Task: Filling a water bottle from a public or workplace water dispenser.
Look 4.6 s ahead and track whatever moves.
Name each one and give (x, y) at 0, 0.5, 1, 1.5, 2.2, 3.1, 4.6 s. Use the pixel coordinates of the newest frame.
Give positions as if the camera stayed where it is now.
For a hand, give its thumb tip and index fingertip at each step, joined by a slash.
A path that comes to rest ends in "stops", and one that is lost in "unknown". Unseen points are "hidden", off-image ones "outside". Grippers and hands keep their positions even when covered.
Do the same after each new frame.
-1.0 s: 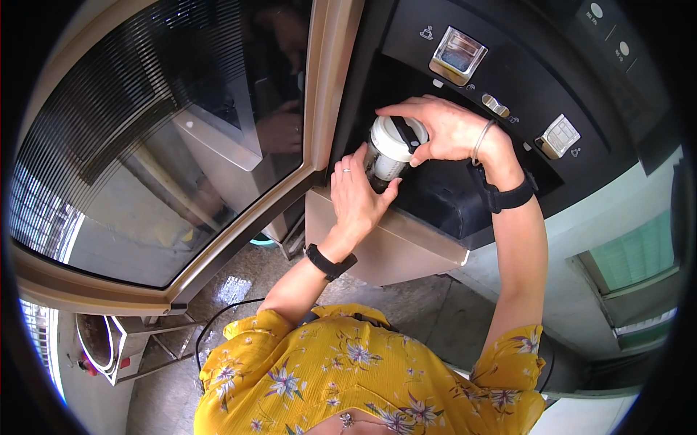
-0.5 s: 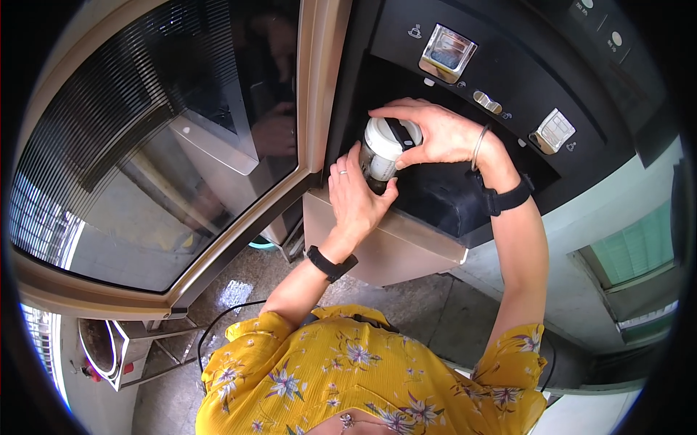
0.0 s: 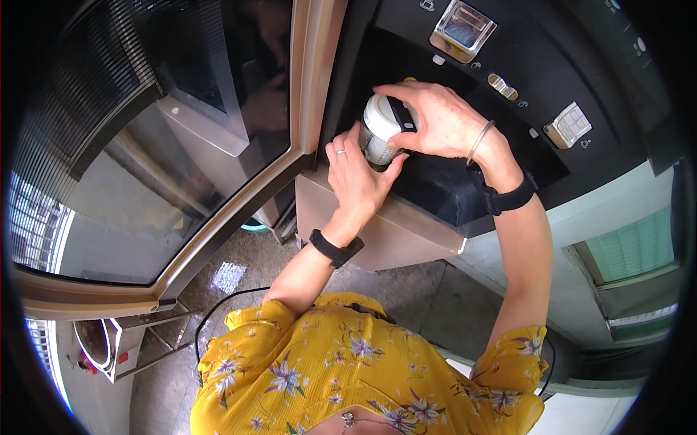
left hand: (399, 160)/(357, 121) (396, 158)/(355, 120) (392, 172)/(347, 122) (403, 162)/(352, 112) (395, 154)/(356, 111) (416, 134)/(392, 81) (395, 157)/(412, 105)
right hand: (398, 138)/(379, 89) (386, 132)/(388, 73) (410, 149)/(373, 88) (401, 145)/(369, 91) (392, 145)/(380, 89) (407, 168)/(408, 150) (367, 170)/(406, 140)

